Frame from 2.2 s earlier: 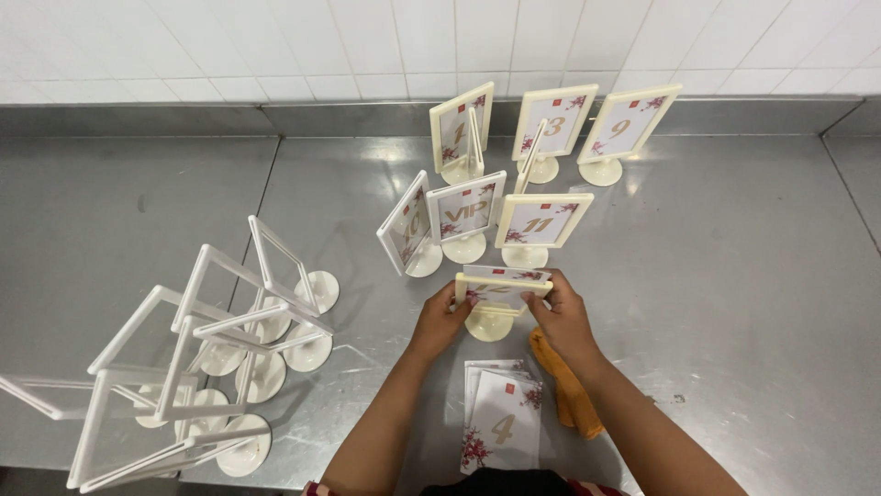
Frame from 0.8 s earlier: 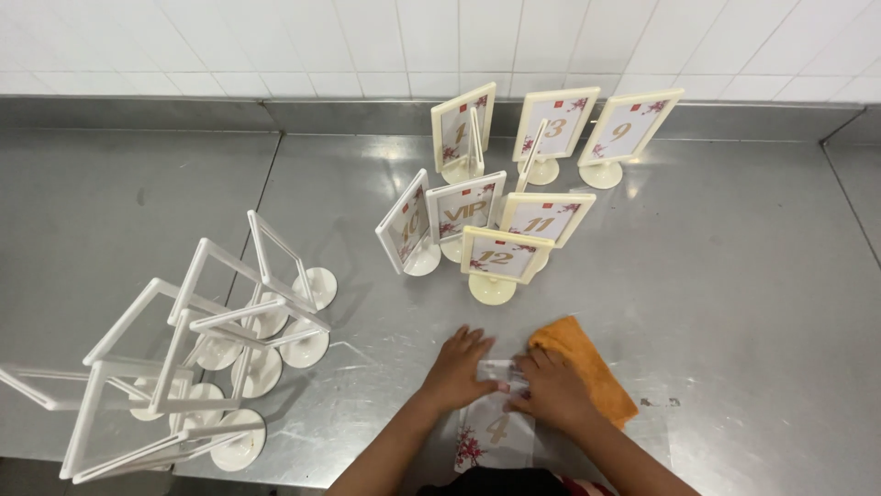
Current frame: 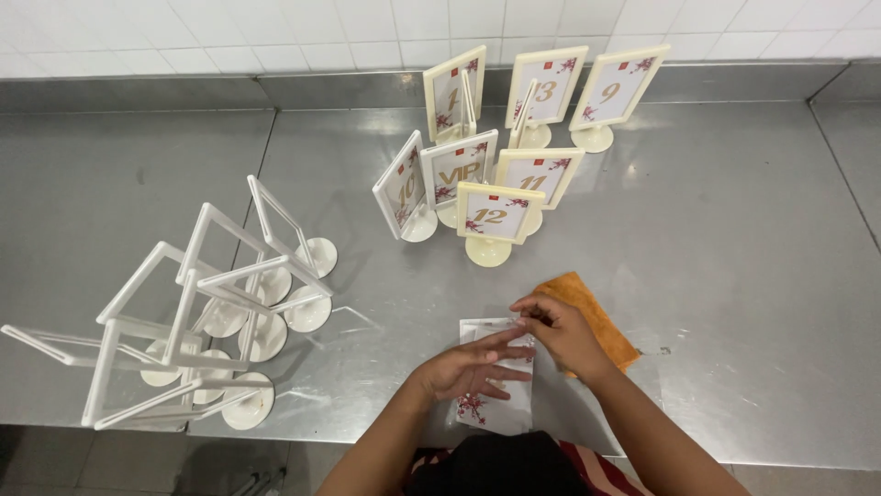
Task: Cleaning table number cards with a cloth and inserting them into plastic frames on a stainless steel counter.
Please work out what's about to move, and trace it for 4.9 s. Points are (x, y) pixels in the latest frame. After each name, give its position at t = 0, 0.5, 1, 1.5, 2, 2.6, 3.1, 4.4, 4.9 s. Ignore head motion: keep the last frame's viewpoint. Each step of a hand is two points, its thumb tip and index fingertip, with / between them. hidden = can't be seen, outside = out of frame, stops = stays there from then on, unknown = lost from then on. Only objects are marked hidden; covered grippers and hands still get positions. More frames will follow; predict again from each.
orange cloth: (589, 317) (574, 309) (486, 340) (501, 305) (508, 315) (512, 319) (513, 320) (518, 293) (519, 285)
clear plastic sheet: (493, 353) (473, 335) (482, 328) (488, 334) (484, 326) (479, 319) (480, 319) (490, 310) (493, 310)
left hand: (499, 353)/(522, 330) (479, 327)/(484, 292) (440, 300)/(491, 279) (458, 307)/(526, 305) (446, 297)/(500, 279) (444, 286)/(484, 269) (441, 286)/(484, 269) (448, 290)/(499, 278) (456, 296)/(512, 284)
right hand: (520, 323)/(512, 308) (580, 331)/(571, 306) (501, 365)/(476, 345) (518, 336)/(496, 306) (523, 343)/(505, 316) (530, 351)/(508, 321) (533, 353)/(508, 328) (532, 323)/(514, 297) (534, 319)/(517, 288)

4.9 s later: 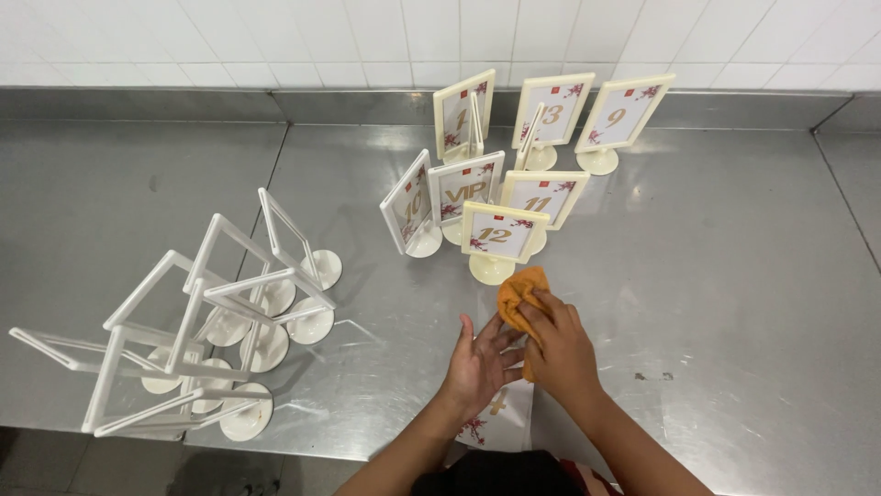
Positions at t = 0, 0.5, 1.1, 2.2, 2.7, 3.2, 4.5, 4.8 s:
orange cloth: (523, 304) (520, 309) (489, 352) (510, 348) (561, 327) (596, 352) (483, 359) (508, 326)
clear plastic sheet: (497, 328) (498, 331) (478, 340) (470, 333) (478, 332) (502, 330) (486, 312) (495, 324)
left hand: (460, 313)/(516, 303) (461, 311)/(524, 309) (443, 303)/(490, 289) (433, 293)/(475, 277) (464, 304)/(481, 285) (494, 312)/(491, 296) (455, 269)/(501, 256) (469, 277)/(519, 273)
right hand: (538, 338)/(521, 306) (535, 342)/(517, 310) (508, 379)/(483, 361) (529, 370)/(505, 353) (572, 355)/(558, 322) (539, 354)/(549, 304) (507, 378)/(475, 352) (525, 350)/(508, 321)

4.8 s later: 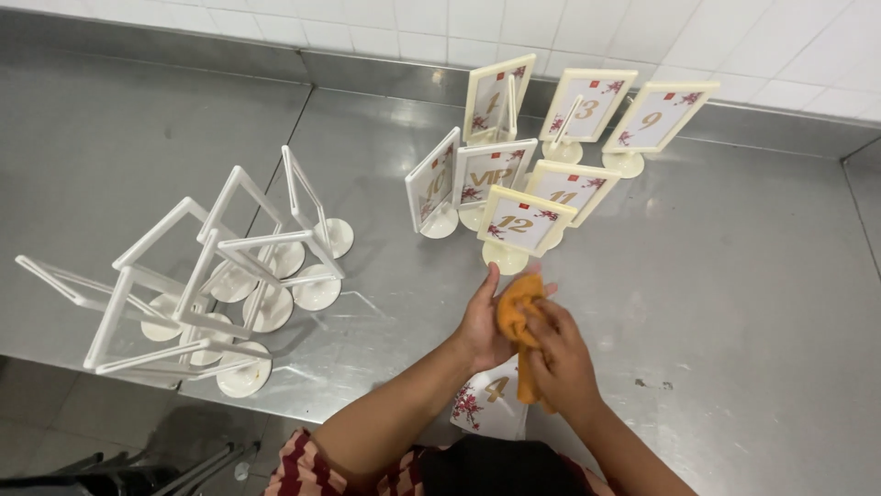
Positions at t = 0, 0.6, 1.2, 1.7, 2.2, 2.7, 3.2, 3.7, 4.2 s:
orange cloth: (522, 317) (520, 310) (553, 301) (527, 309) (528, 323) (521, 338) (513, 343) (529, 328) (517, 334)
clear plastic sheet: (507, 314) (507, 312) (531, 308) (508, 314) (502, 316) (498, 313) (513, 323) (513, 335) (508, 334)
left hand: (486, 264)/(536, 266) (495, 264)/(546, 279) (506, 286)/(553, 291) (477, 274)/(524, 268) (468, 270)/(518, 266) (461, 264)/(511, 258) (489, 273)/(542, 277) (501, 285)/(550, 289) (486, 288)/(545, 293)
right hand: (534, 343)/(522, 312) (535, 334)/(513, 302) (567, 322)/(555, 287) (541, 336)/(523, 300) (540, 353)/(524, 317) (537, 364)/(520, 338) (532, 364)/(504, 340) (549, 347)/(525, 326) (536, 348)/(512, 332)

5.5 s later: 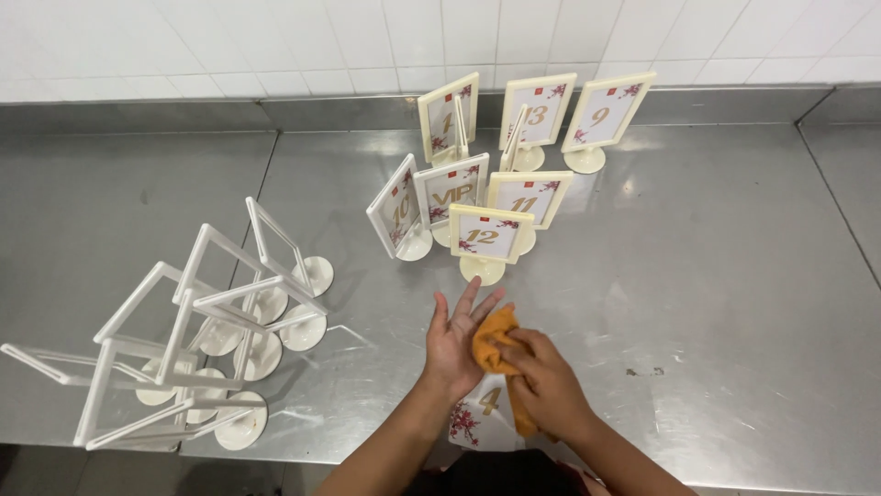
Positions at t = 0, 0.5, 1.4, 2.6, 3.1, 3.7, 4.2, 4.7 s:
cream stand frame with number 12 card: (487, 236) (487, 236) (487, 236) (495, 266) (519, 301) (505, 314) (504, 325) (505, 331)
orange cloth: (500, 350) (496, 349) (566, 350) stops
clear plastic sheet: (474, 335) (485, 355) (537, 327) hidden hidden hidden (626, 292) (625, 225)
left hand: (436, 292)/(481, 276) (465, 310)/(514, 306) (517, 333)/(520, 312) (454, 271)/(464, 273) (473, 318)/(483, 319) (475, 328)/(470, 322) (472, 335)/(472, 336) (472, 341)/(470, 334)
right hand: (518, 372)/(496, 344) (512, 368)/(488, 341) (553, 328)/(570, 289) (516, 288)/(526, 256) (533, 298)/(533, 277) (567, 345)/(579, 308) (607, 322)/(605, 319) (616, 252)/(626, 247)

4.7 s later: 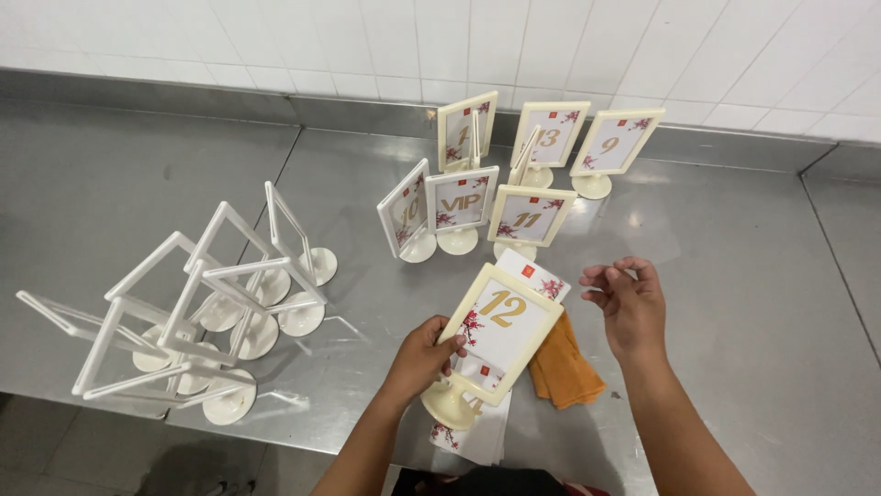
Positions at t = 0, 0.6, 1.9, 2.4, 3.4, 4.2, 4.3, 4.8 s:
cream stand frame with number 12 card: (497, 335) (513, 331) (491, 318) (487, 286) (482, 262) (484, 231) stops
orange cloth: (563, 365) (563, 365) (563, 365) (563, 365) (563, 365) (573, 362) (577, 368) (583, 377)
clear plastic sheet: (622, 244) (570, 266) (520, 287) hidden hidden hidden hidden hidden
left hand: (464, 340)/(463, 334) (479, 336)/(479, 330) (459, 327)/(458, 325) (464, 293)/(463, 288) (456, 311)/(442, 282) (378, 353)/(375, 337) (346, 370)/(336, 356) (244, 367)/(242, 361)
right hand: (612, 270)/(622, 266) (579, 292)/(587, 282) (560, 279)/(559, 270) (514, 299)/(514, 280) (508, 302)/(520, 267) (557, 352)/(559, 323) (562, 355)/(567, 328) (564, 361)/(568, 331)

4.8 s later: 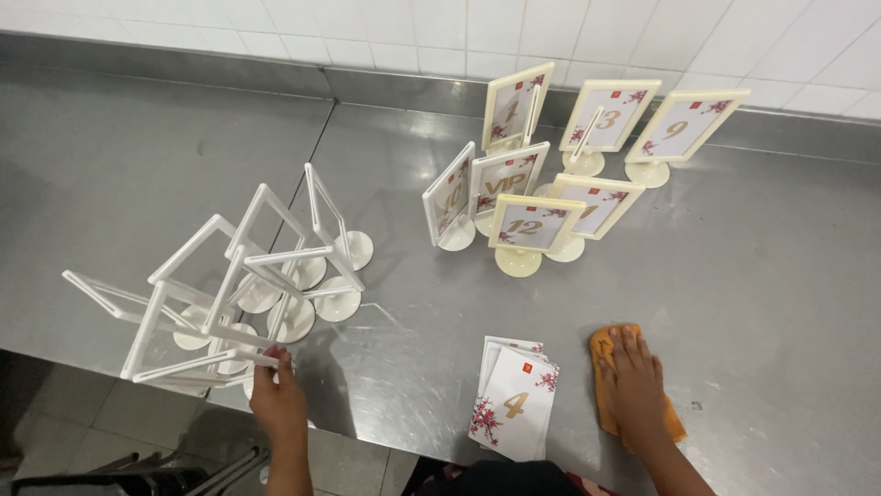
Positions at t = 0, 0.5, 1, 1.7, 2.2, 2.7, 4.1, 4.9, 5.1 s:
orange cloth: (630, 384) (630, 383) (643, 378) (626, 368) (615, 390) (585, 396) (537, 372) (561, 366) (533, 381)
empty white stand frame: (213, 366) (316, 404) (543, 304) (547, 309) (539, 305) (534, 311) (538, 313) (520, 310) (530, 312)
left hand: (282, 357)/(280, 349) (367, 406)/(370, 396) (498, 326)/(535, 343) (507, 296)/(563, 284) (505, 295)/(550, 276) (498, 302)/(545, 277) (502, 300)/(551, 293) (478, 298)/(534, 287) (488, 299)/(543, 290)
right hand: (607, 364)/(614, 332) (602, 363)/(612, 333) (578, 358)/(571, 330) (592, 372)/(620, 346) (623, 391)/(604, 362) (599, 398)/(573, 386) (564, 390)/(533, 361) (585, 379)/(554, 364) (566, 392)/(527, 377)

